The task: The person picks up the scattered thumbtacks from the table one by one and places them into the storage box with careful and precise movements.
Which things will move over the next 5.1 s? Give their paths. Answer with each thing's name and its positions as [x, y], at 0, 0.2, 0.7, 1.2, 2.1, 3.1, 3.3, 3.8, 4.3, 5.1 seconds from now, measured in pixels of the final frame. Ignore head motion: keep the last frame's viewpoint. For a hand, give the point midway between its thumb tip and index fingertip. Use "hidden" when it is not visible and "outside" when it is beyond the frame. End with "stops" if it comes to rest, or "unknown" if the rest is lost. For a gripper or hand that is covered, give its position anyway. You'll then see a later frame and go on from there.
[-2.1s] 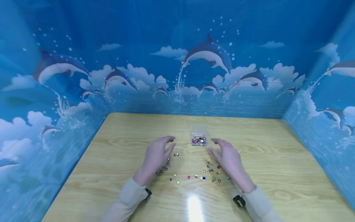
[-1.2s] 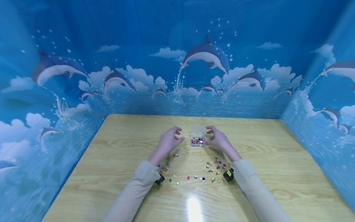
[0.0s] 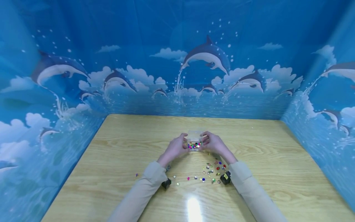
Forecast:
small clear plastic storage box: [195, 142] [194, 144] [193, 147] [192, 151] [191, 156] stops
small gold thumbtack: [209, 154] [209, 154] [209, 154] [209, 154] [209, 154] [209, 154] [209, 154] [209, 154] [208, 154] [196, 154]
left hand: [188, 143] [188, 143] [187, 146] [185, 150] [184, 157] stops
right hand: [200, 143] [199, 144] [198, 147] [196, 151] [195, 157] [209, 146] [215, 147] [209, 154] [209, 155] [197, 155]

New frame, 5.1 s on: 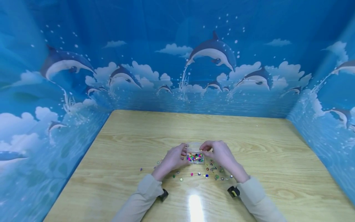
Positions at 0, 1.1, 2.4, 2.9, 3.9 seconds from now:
dark metallic thumbtack: [220, 156] [220, 156] [208, 151] [201, 152] hidden
right hand: [201, 152] [214, 145] [210, 152] [202, 153] [232, 160]

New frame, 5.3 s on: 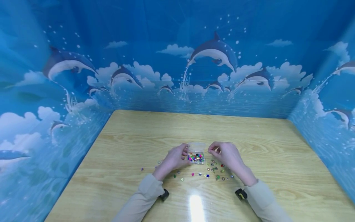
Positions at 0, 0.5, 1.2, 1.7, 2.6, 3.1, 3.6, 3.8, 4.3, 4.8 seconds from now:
right hand: [209, 152] [201, 155] [218, 150] [232, 165] [234, 165] [230, 161] [204, 153] [201, 153] [213, 149] [229, 168]

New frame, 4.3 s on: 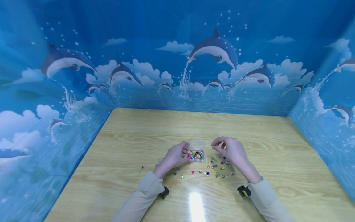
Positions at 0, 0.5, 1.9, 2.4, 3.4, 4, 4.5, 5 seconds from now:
silver thumbtack: [232, 174] [232, 174] [204, 150] hidden hidden hidden hidden hidden
blue thumbtack: [224, 158] [224, 158] [224, 158] [224, 158] [224, 158] [224, 157] [206, 152] [202, 151]
right hand: [213, 147] [229, 166] [205, 152] [202, 150] [229, 161] [225, 158] [206, 153] [203, 151]

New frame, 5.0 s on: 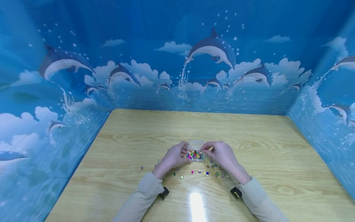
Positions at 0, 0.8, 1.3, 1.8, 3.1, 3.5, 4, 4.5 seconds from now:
red thumbtack: [227, 162] [227, 162] [227, 162] hidden hidden [227, 161] [227, 158] [207, 152]
right hand: [202, 151] [223, 157] [222, 156] [208, 152] [218, 149] [226, 164] [227, 160] [208, 153]

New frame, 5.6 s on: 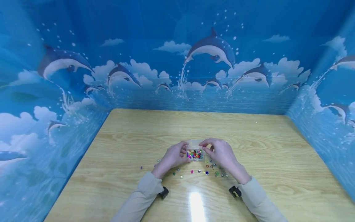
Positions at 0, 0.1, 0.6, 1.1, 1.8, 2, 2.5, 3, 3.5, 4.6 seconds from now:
silver thumbtack: [226, 162] [226, 162] [226, 162] [225, 161] [210, 153] [201, 151] hidden hidden hidden hidden
small silver thumbtack: [226, 175] [226, 175] [226, 175] [226, 175] [226, 175] [226, 175] [226, 175] [226, 175] [225, 176] [197, 151]
right hand: [201, 148] [204, 146] [220, 150] [225, 163] [211, 154] [202, 152] [199, 153] [220, 164] [224, 177] [198, 152]

